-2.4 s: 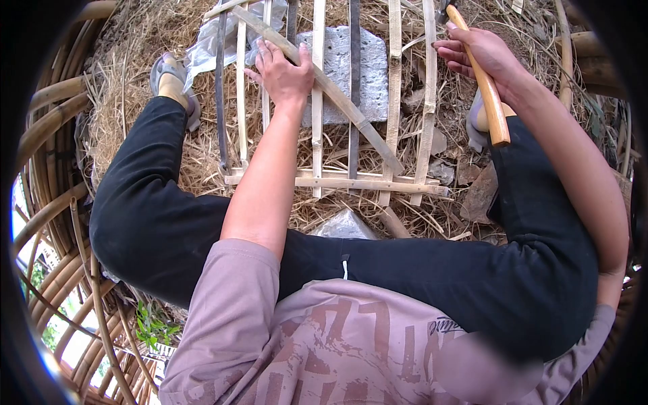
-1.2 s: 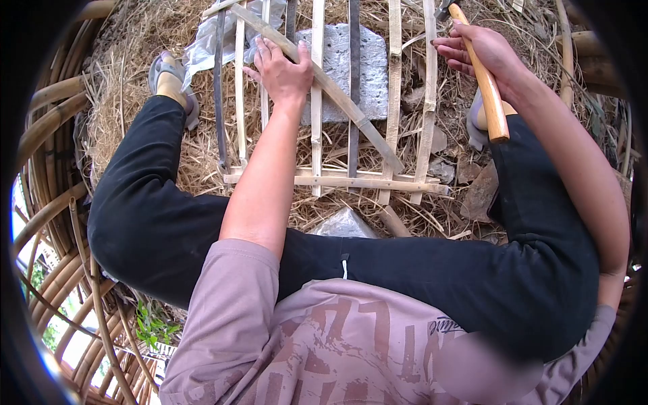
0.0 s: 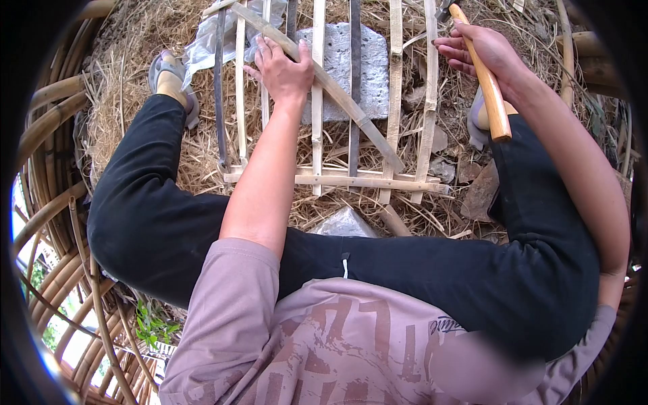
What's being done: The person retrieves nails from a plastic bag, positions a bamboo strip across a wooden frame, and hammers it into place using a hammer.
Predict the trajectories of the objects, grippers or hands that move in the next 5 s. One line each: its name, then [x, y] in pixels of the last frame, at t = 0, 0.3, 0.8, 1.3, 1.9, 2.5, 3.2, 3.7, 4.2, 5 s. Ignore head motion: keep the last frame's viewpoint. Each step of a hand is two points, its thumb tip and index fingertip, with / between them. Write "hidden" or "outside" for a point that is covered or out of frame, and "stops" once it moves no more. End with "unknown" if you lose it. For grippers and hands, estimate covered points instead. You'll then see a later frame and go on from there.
hammer with wooden handle: [482, 63] [481, 62] [483, 63] [481, 62] [483, 63] [479, 57] [478, 58] [477, 60] [479, 61] [467, 60]
left hand: [304, 44]/[267, 38] [303, 44]/[265, 38] [304, 44]/[265, 38] [308, 47]/[266, 39] [306, 47]/[265, 38] [305, 47]/[264, 39] [305, 49]/[262, 41] [305, 48]/[251, 49] stops

